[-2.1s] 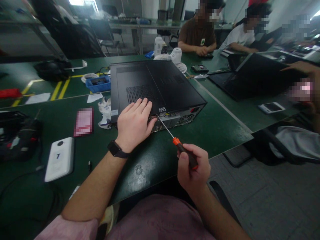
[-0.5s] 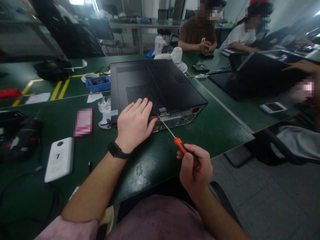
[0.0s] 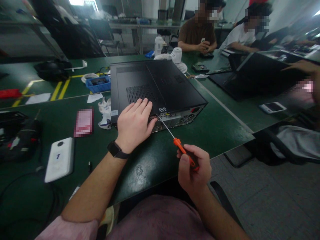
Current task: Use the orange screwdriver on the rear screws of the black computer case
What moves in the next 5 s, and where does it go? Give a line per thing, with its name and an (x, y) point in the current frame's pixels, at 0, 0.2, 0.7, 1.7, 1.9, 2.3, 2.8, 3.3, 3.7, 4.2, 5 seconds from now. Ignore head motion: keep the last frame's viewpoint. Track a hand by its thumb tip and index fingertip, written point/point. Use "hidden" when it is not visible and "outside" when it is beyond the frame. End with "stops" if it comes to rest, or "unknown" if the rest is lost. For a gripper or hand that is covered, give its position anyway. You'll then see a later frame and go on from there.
orange and black screwdriver: (178, 143) (178, 143) (178, 143) (178, 142) (179, 142) (181, 140) (183, 136) (177, 144) stops
right hand: (183, 155)/(184, 146) (183, 155)/(184, 146) (183, 154)/(185, 146) (184, 152)/(183, 145) (184, 149)/(183, 145) (187, 144)/(184, 142) (191, 137)/(185, 138) (181, 149)/(178, 146) (176, 155)/(176, 149) (181, 152)/(183, 145) (179, 156)/(179, 150)

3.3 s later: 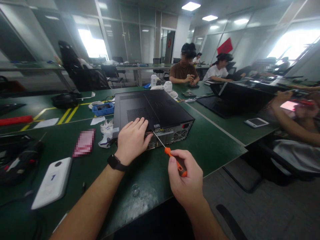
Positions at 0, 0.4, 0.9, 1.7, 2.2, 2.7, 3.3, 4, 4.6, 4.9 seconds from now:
orange and black screwdriver: (169, 153) (167, 155) (169, 154) (168, 155) (169, 155) (168, 156) (169, 155) (170, 155) (174, 154) (179, 148)
right hand: (173, 157)/(170, 154) (170, 165)/(169, 158) (175, 163)/(175, 155) (173, 166)/(172, 158) (173, 166)/(175, 157) (172, 165)/(174, 157) (173, 163)/(173, 157) (174, 162)/(174, 156) (179, 164)/(180, 157) (174, 159)/(170, 154)

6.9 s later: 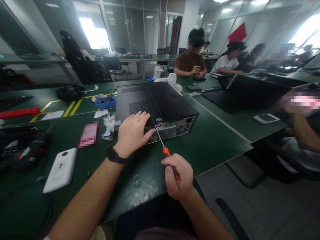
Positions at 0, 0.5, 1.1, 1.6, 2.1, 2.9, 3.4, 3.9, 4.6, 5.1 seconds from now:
orange and black screwdriver: (166, 151) (166, 152) (166, 152) (166, 154) (171, 167) (153, 165) stops
left hand: (152, 128)/(150, 115) (153, 128)/(150, 115) (152, 128)/(150, 116) (152, 128)/(150, 116) (152, 128)/(148, 114) (131, 120)/(126, 115) (130, 120)/(123, 115) (130, 120)/(123, 114) stops
right hand: (168, 166)/(162, 166) (168, 166)/(162, 166) (168, 166)/(161, 165) (169, 170)/(162, 168) (177, 178)/(170, 167) (196, 111)/(198, 111) (192, 110)/(186, 115) stops

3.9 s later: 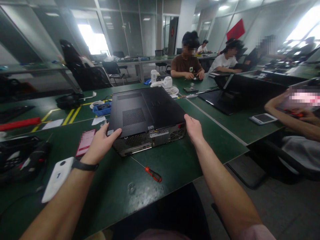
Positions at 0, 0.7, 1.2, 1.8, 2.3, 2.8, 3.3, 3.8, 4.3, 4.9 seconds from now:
black computer case: (145, 117) (146, 117) (146, 117) (148, 116) (173, 115) (198, 110) (201, 106) (203, 105) (203, 105) (207, 105)
left hand: (122, 128)/(118, 122) (122, 128)/(119, 121) (122, 128)/(119, 121) (127, 129)/(123, 120) (156, 124)/(151, 116) (185, 117)/(177, 110) (190, 109)/(182, 106) (202, 118)/(194, 105) (200, 118)/(195, 110) (201, 118)/(195, 108)
right hand: (185, 114)/(181, 119) (185, 114)/(182, 118) (185, 112)/(181, 117) (187, 112)/(182, 114) (211, 112)/(207, 113) (238, 110)/(240, 109) (239, 104)/(244, 104) (223, 116)/(228, 103) (226, 115)/(228, 106) (217, 119)/(215, 124)

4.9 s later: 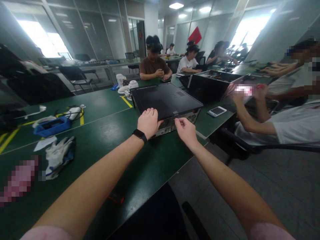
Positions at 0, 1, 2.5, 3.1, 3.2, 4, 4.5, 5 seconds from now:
black computer case: (166, 106) (166, 106) (168, 106) (163, 111) (162, 113) (127, 123) (104, 130) (103, 130)
left hand: (162, 120)/(156, 111) (161, 120)/(156, 110) (162, 120)/(156, 111) (151, 127)/(146, 116) (150, 129)/(144, 118) (115, 148)/(106, 135) (87, 160)/(79, 145) (78, 162)/(56, 145)
right hand: (175, 119)/(176, 123) (169, 115)/(171, 122) (197, 104)/(202, 103) (194, 114)/(196, 118) (193, 116)/(195, 119) (162, 122)/(168, 123) (143, 125)/(151, 127) (138, 126)/(147, 121)

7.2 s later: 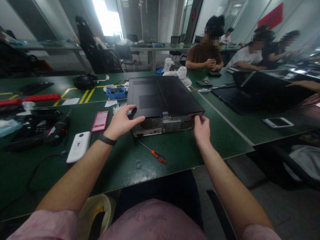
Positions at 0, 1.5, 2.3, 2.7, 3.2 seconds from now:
orange and black screwdriver: (153, 152) (177, 143) (181, 144) stops
left hand: (143, 117)/(136, 107) (159, 149)/(159, 151) (160, 134)/(159, 135) stops
right hand: (197, 116)/(197, 117) (184, 145)/(182, 146) (189, 146)/(187, 147) stops

